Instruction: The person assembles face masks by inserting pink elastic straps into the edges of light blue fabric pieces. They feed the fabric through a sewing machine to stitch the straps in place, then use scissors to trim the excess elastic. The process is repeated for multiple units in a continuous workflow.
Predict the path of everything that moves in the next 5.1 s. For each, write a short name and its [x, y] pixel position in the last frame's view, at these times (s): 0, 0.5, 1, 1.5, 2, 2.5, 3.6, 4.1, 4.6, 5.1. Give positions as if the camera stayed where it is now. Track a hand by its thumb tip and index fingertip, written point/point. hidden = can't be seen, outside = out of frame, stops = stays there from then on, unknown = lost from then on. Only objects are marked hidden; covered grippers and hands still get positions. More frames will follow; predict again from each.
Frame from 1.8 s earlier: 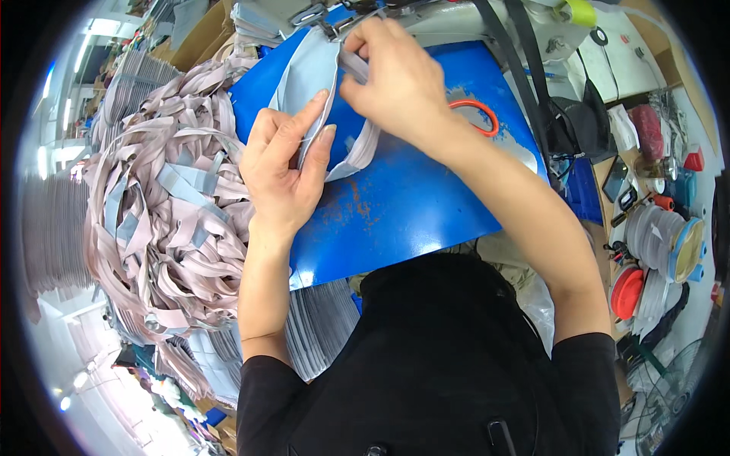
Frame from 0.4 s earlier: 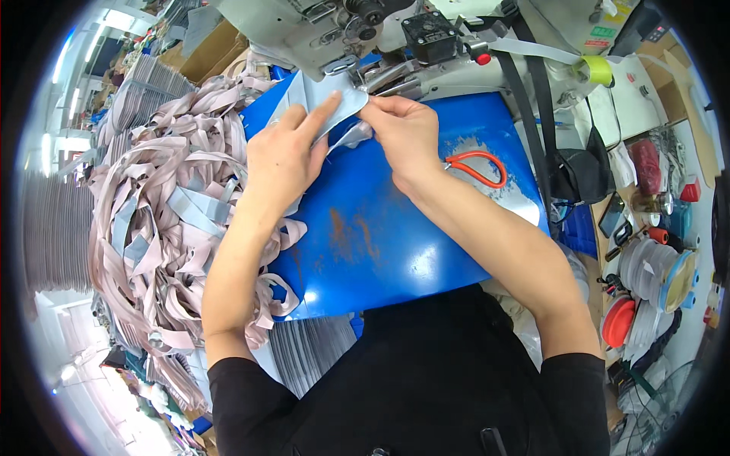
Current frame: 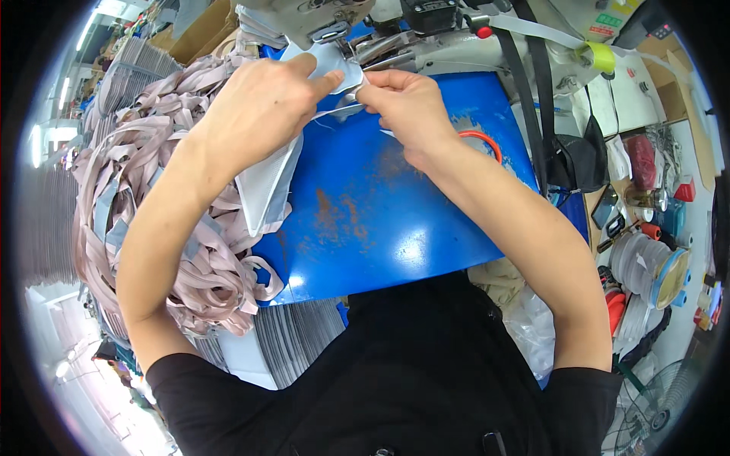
light blue pouch with gray mesh pocket: [274, 165] [298, 189] [317, 191] [358, 172] [354, 181] [332, 152] [308, 152] [287, 101] [305, 73] [276, 138]
left hand: [307, 100]/[337, 74] [323, 99]/[338, 71] [342, 102]/[345, 78] [348, 120]/[349, 81] [351, 124]/[365, 89] [268, 166]/[253, 141] [236, 156]/[221, 124] [222, 91]/[213, 72] [261, 92]/[271, 77] [258, 173]/[246, 162]
right hand: [354, 91]/[355, 86] [353, 83]/[353, 86] [355, 81]/[353, 85] [372, 122]/[372, 103] [377, 109]/[360, 104] [363, 79]/[346, 89] [379, 126]/[357, 115] [380, 98]/[368, 87] unknown

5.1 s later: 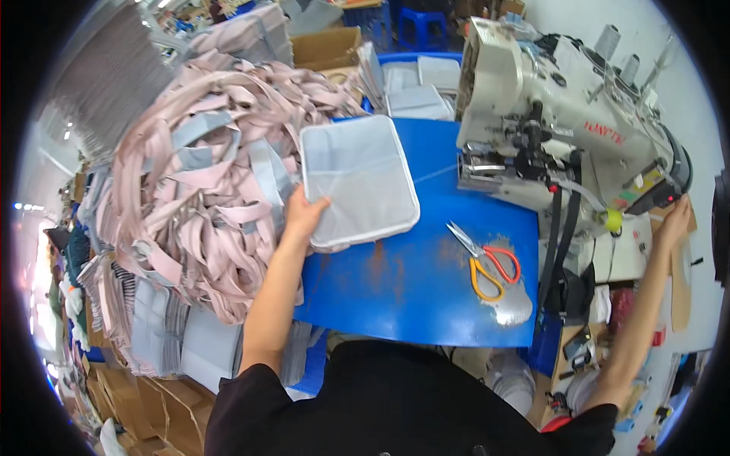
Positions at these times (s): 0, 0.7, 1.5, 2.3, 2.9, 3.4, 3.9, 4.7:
scissors with red and yellow handles: [481, 255] [458, 241] [476, 276] stops
pink fabric pouch body: hidden hidden [378, 298] [370, 309] [370, 309] [382, 251] [387, 276] [399, 291]
light blue fabric panel: hidden hidden hidden [280, 382] [390, 336] [389, 310] [388, 319] [393, 327]
left hand: [328, 200]/[321, 185] [335, 198]/[334, 187] [386, 361]/[395, 340] [275, 360]/[271, 314] [349, 284]/[344, 295] [345, 249]/[340, 246] [345, 282]/[344, 275] [353, 296]/[342, 296]
right hand: [685, 196]/[684, 193] [450, 265]/[463, 226] [451, 260]/[447, 239] [305, 382]/[302, 350] [411, 304]/[411, 307] [406, 263]/[411, 258] [433, 292]/[438, 285] [443, 307]/[470, 301]

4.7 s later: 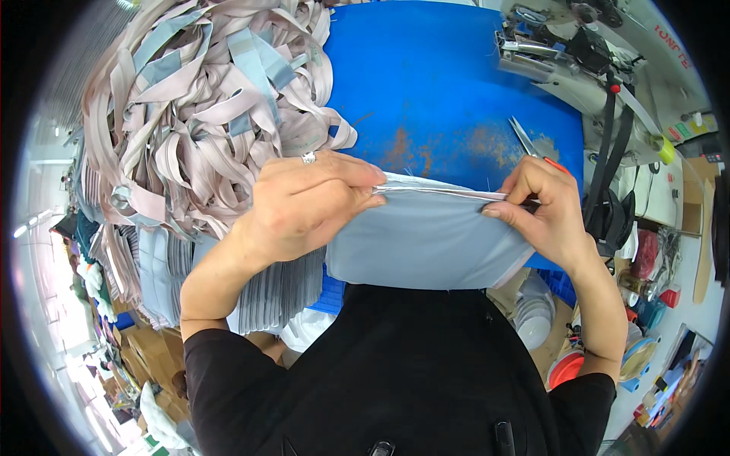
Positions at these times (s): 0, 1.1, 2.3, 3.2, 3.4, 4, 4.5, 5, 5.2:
pink fabric pouch body: [433, 187] hidden [516, 91] [504, 66] [474, 61] [448, 74] [437, 43] [473, 55] [475, 80]
light blue fabric panel: [424, 239] [437, 103] [468, 39] [450, 29] [436, 22] [408, 3] [429, 11] [429, 11] [427, 18]
left hand: [368, 198]/[353, 198] [458, 14]/[479, 2] [484, 92]/[492, 76] [489, 103]/[498, 91] [464, 82]/[467, 50] outside [434, 98]/[444, 90] [488, 115]/[497, 93] [481, 100]/[492, 67]
right hand: [487, 213]/[520, 207] [505, 81]/[494, 92] [499, 90]/[505, 83] [495, 54]/[486, 56] [497, 51]/[488, 54] [496, 53]/[485, 60] [491, 56]/[484, 60] [483, 59]/[479, 65] [483, 62]/[479, 63]

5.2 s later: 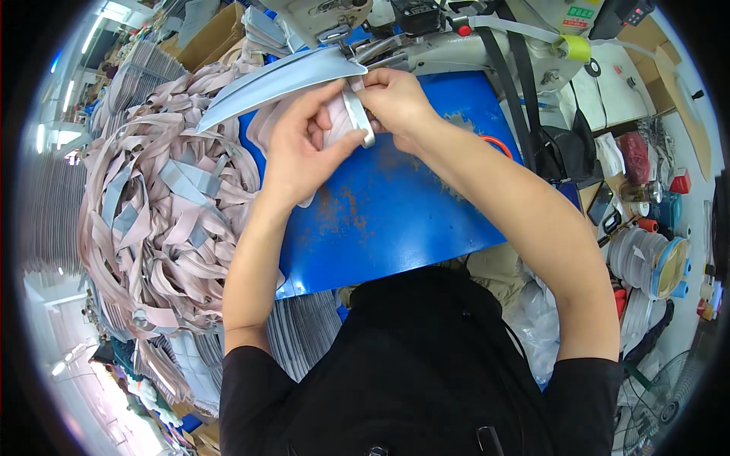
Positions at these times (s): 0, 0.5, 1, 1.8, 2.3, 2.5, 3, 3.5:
pink fabric pouch body: [333, 120] [319, 167] [312, 134] [325, 139] [372, 164] [384, 167] [370, 133] [374, 126]
light blue fabric panel: [283, 82] [284, 82] [281, 82] [295, 67] [270, 119] [281, 121] [300, 91] [311, 92]
left hand: [351, 131]/[346, 95] [350, 119]/[334, 124] [288, 154]/[285, 121] [276, 101]/[322, 73] [332, 132]/[343, 87] [352, 121]/[356, 84] [354, 116]/[353, 95] [360, 127]/[366, 115]
right hand: [348, 89]/[349, 89] [356, 100]/[355, 87] [354, 99]/[353, 87] [355, 88]/[350, 81] [366, 103]/[360, 89] [366, 104]/[361, 89] [374, 115]/[368, 91] [369, 110]/[360, 101]

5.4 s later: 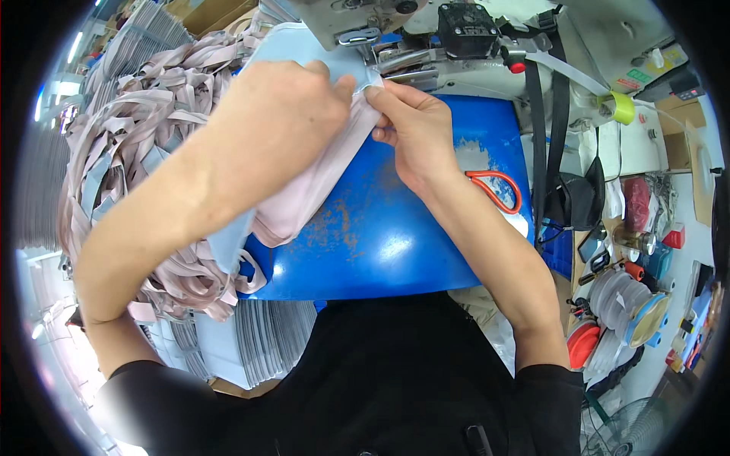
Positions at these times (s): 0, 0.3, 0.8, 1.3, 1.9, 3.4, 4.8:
pink fabric pouch body: [314, 188] [386, 214] hidden hidden [366, 114] [370, 214] [363, 119]
light blue fabric panel: [285, 57] [285, 134] [345, 173] [315, 139] [297, 63] [256, 136] [253, 102]
left hand: [308, 113]/[349, 79] [371, 128]/[370, 103] [411, 256]/[422, 228] [389, 206]/[403, 188] [349, 105]/[373, 82] [368, 137]/[371, 110] [354, 102]/[376, 81]
right hand: [370, 93]/[364, 86] [380, 105]/[373, 94] [418, 230]/[411, 209] [401, 175]/[388, 163] [372, 84]/[370, 85] [373, 99]/[370, 93] [373, 89]/[368, 87]

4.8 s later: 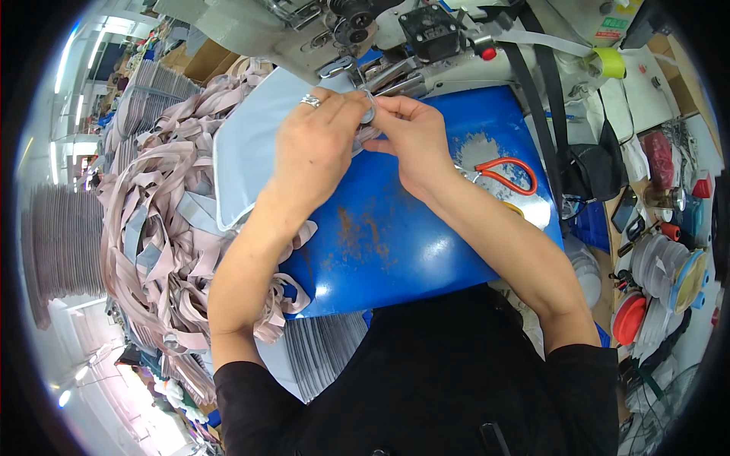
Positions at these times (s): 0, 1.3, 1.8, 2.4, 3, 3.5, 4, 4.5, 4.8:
pink fabric pouch body: [365, 137] [341, 148] hidden hidden hidden hidden hidden hidden hidden
light blue fabric panel: [262, 142] [234, 138] [243, 152] [300, 186] [357, 186] [334, 177] [326, 181] [324, 183] [309, 153]
left hand: [352, 123]/[366, 100] [324, 125]/[350, 97] [342, 122]/[337, 112] [370, 126]/[366, 111] [291, 187]/[272, 174] [263, 188]/[260, 168] [253, 191]/[248, 166] [274, 220]/[254, 192] [258, 182]/[245, 158]
right hand: [368, 107]/[364, 105] [364, 116]/[366, 108] [361, 105]/[364, 105] [371, 107]/[367, 106] [390, 147]/[380, 137] [389, 107]/[368, 105] [452, 69]/[433, 86] [412, 167]/[390, 149] [392, 124]/[370, 111]

